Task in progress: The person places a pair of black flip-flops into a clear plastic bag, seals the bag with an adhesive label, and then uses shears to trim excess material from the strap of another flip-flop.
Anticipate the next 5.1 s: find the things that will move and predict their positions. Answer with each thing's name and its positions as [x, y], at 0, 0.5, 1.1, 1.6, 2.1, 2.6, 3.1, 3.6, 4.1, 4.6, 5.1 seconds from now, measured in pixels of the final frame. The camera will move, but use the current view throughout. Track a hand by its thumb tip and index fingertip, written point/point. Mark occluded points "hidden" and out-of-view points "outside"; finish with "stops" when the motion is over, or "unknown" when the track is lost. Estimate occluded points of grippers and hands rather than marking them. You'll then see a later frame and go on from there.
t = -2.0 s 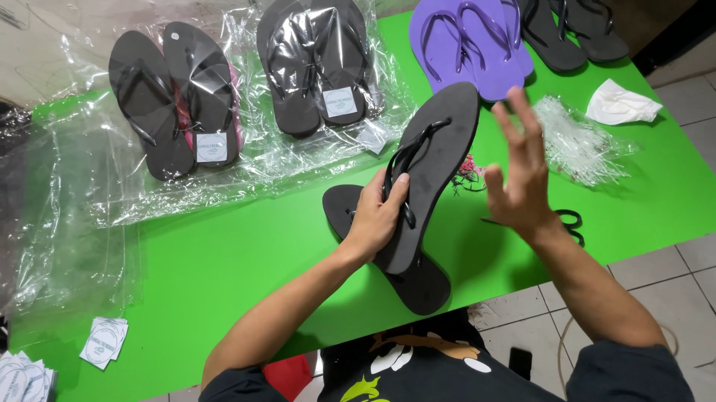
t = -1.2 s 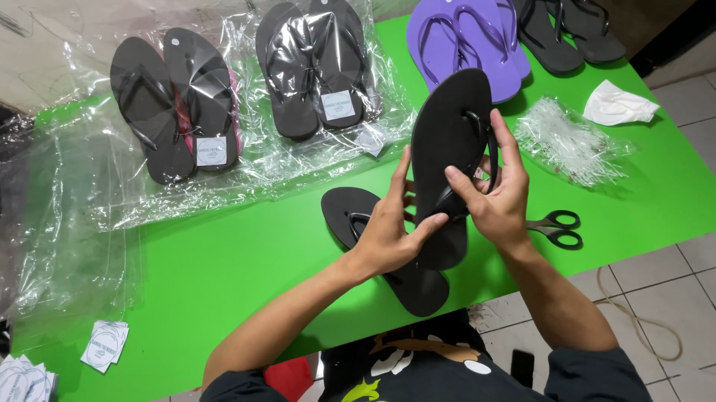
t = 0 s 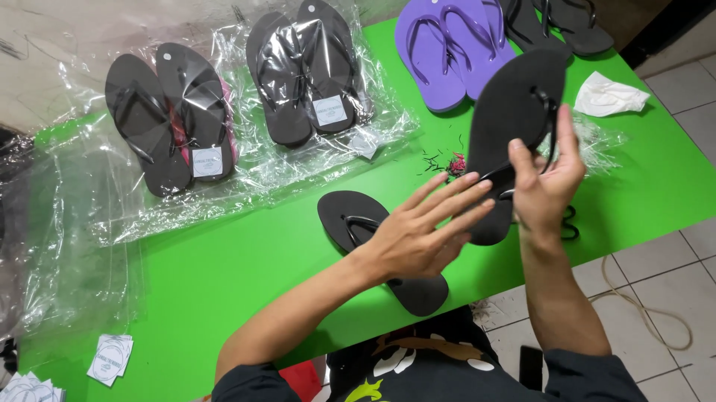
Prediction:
black flip-flop: [511, 143] [524, 133] [407, 110] [339, 110] [341, 136] [413, 172] [424, 190] [428, 184] [424, 199] [443, 192] [455, 230]
left hand: [470, 236]/[491, 207] [431, 180]/[427, 169] [407, 165]/[405, 150] [352, 172]/[346, 161] [335, 190]/[342, 169] [391, 192]/[391, 209] [400, 202]/[403, 243] [421, 232]/[387, 206] [423, 228]/[428, 221] [428, 232]/[421, 183] [467, 208]/[490, 154]
right hand: [513, 141]/[560, 107] [534, 133]/[597, 105] [483, 192]/[489, 151] [425, 236]/[429, 198] [380, 254]/[371, 230] [427, 247]/[402, 208] [468, 161]/[475, 141] [465, 164]/[477, 140] [478, 160]/[469, 140] [458, 174]/[483, 131] [477, 195]/[514, 144]

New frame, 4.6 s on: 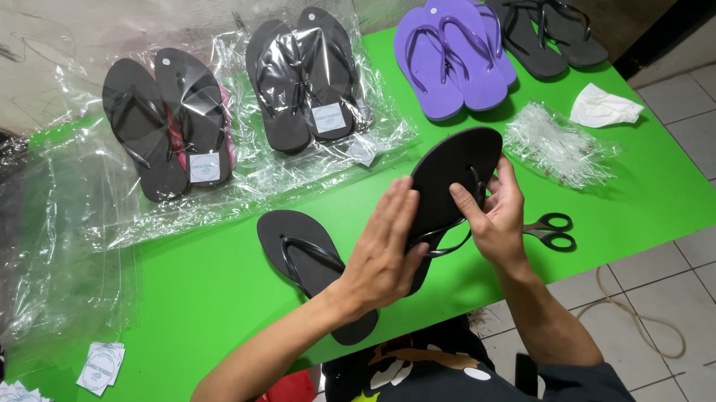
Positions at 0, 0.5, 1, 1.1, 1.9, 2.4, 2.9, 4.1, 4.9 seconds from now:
black flip-flop: [442, 201] [453, 240] [444, 243] [451, 222] [432, 228] [397, 200] [380, 173] [381, 183] [347, 167]
left hand: [427, 242]/[421, 193] [466, 218]/[489, 165] [420, 119]/[425, 100] [427, 165]/[420, 133] [436, 247]/[421, 175] [375, 189]/[371, 164] [362, 182]/[344, 156] [383, 180]/[370, 156] [366, 172]/[327, 155]
right hand: [456, 184]/[482, 141] [476, 204]/[512, 155] [458, 219]/[488, 162] [471, 203]/[524, 146] [480, 238]/[441, 166] [403, 274]/[391, 253] [401, 249]/[394, 228] [413, 270]/[395, 221] [422, 235]/[422, 190]

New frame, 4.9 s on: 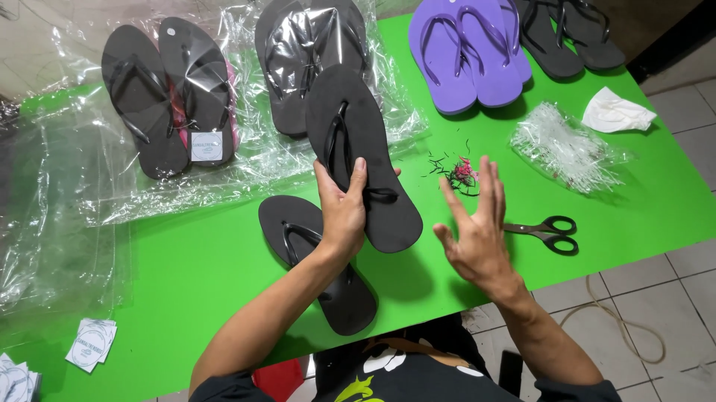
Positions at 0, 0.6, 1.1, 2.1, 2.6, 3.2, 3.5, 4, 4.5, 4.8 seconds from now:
black flip-flop: [358, 156] [371, 161] [386, 155] [434, 155] [423, 162] [444, 180] [445, 193] [460, 197] [457, 197] [433, 220]
left hand: [379, 162]/[337, 142] [404, 190]/[359, 155] [420, 206]/[375, 161] [436, 220]/[418, 167] [420, 205]/[424, 173] [436, 230]/[436, 197] [407, 195]/[412, 194] [430, 209]/[445, 176] [435, 231]/[449, 188] [404, 185]/[397, 142]
right hand: [429, 230]/[432, 184] [416, 226]/[423, 201] [439, 210]/[433, 203] [462, 212]/[460, 198] [453, 227]/[454, 214] [450, 203]/[455, 187] [450, 217]/[455, 200] [465, 209]/[474, 188] [461, 215]/[468, 193] [444, 230]/[450, 210]

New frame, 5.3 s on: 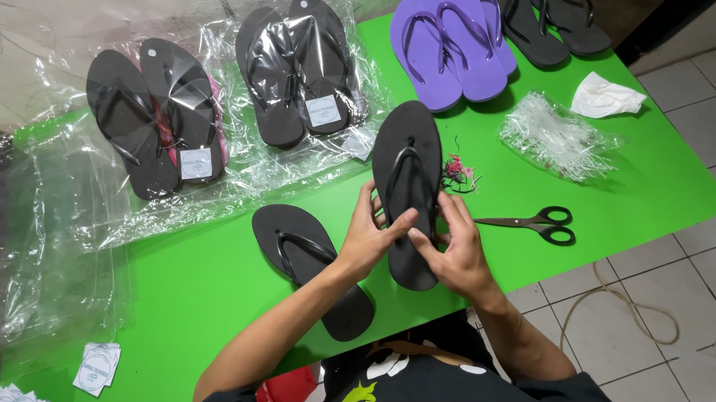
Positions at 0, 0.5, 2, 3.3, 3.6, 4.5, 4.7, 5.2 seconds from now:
black flip-flop: [408, 193] [380, 192] [416, 213] [495, 172] [458, 193] [371, 155] [371, 155] [378, 159]
left hand: [417, 218]/[381, 171] [373, 186]/[372, 178] [410, 224]/[394, 191] [422, 230]/[394, 173] [447, 272]/[463, 217] [371, 194]/[369, 186] [373, 194]/[369, 186] [386, 201]/[379, 189]
right hand: [411, 228]/[423, 186] [394, 270]/[409, 202] [438, 199]/[454, 132] [513, 164]/[575, 123] [480, 187]/[524, 133] [382, 261]/[372, 222] [421, 230]/[433, 181] [408, 239]/[435, 184]

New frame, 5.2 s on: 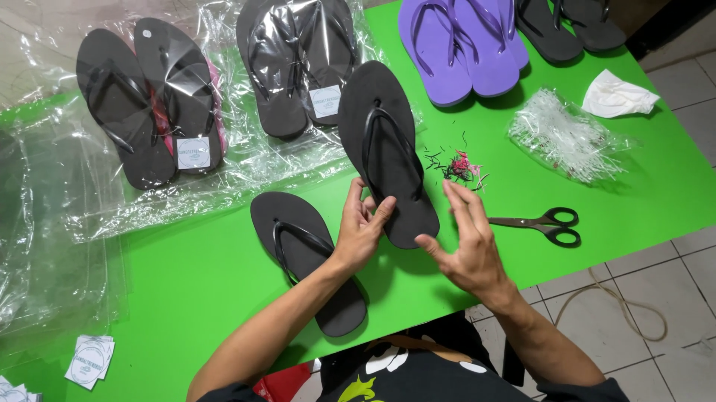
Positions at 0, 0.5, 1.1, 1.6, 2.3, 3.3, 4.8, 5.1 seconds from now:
black flip-flop: [385, 154] [385, 155] [351, 157] [346, 160] [341, 159] [356, 146] [354, 152] [355, 152]
black-handled scissors: [539, 224] [539, 224] [533, 223] [529, 227] [513, 226] [425, 251] [425, 256] [427, 257]
left hand: [392, 198]/[384, 185] [387, 196]/[385, 177] [386, 202]/[360, 213] [376, 207]/[379, 176] [370, 209]/[377, 174] [383, 204]/[386, 175] [399, 225]/[373, 210] [402, 225]/[366, 217]
right hand: [414, 239]/[444, 183] [420, 232]/[434, 206] [551, 233]/[541, 205] [559, 247]/[540, 220] [497, 247]/[508, 225] [410, 287]/[417, 262] [408, 296]/[421, 267] [414, 291]/[429, 268]

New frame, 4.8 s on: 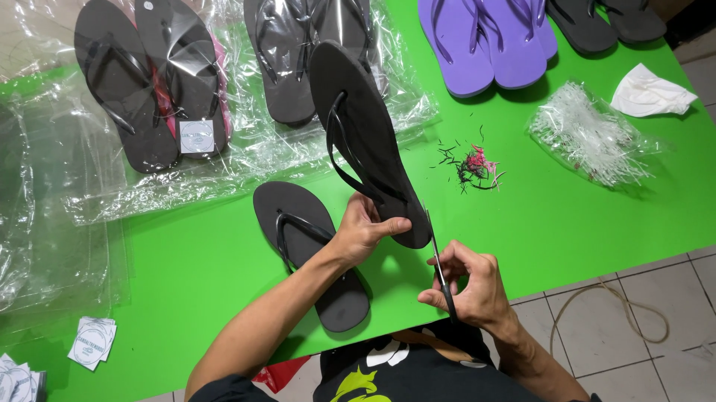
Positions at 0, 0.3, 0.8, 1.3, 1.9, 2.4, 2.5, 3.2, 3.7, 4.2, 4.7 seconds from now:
black flip-flop: [365, 145] [366, 146] [366, 148] [378, 147] [382, 151] [386, 151] [387, 151] [368, 173] [374, 180] [382, 179] [388, 184]
black-handled scissors: [440, 269] [441, 268] [444, 272] [445, 271] [446, 277] [447, 269] [445, 267] [445, 284] [445, 274] [445, 275] [451, 272]
left hand: [409, 225]/[382, 207] [412, 226]/[375, 215] [416, 229]/[366, 225] [419, 231]/[371, 227] [421, 235]/[371, 229] [411, 236]/[411, 213] [412, 233]/[412, 210] [401, 227]/[399, 217] [402, 230]/[400, 223] [410, 230]/[407, 225] [404, 224]/[415, 205]
right hand: [415, 299]/[429, 269] [421, 293]/[438, 269] [426, 302]/[446, 283] [425, 306]/[447, 282] [426, 308]/[445, 282] [426, 296]/[442, 273] [425, 294]/[440, 273] [432, 321]/[447, 291] [426, 304]/[446, 285] [422, 307]/[446, 279] [431, 303]/[455, 280]

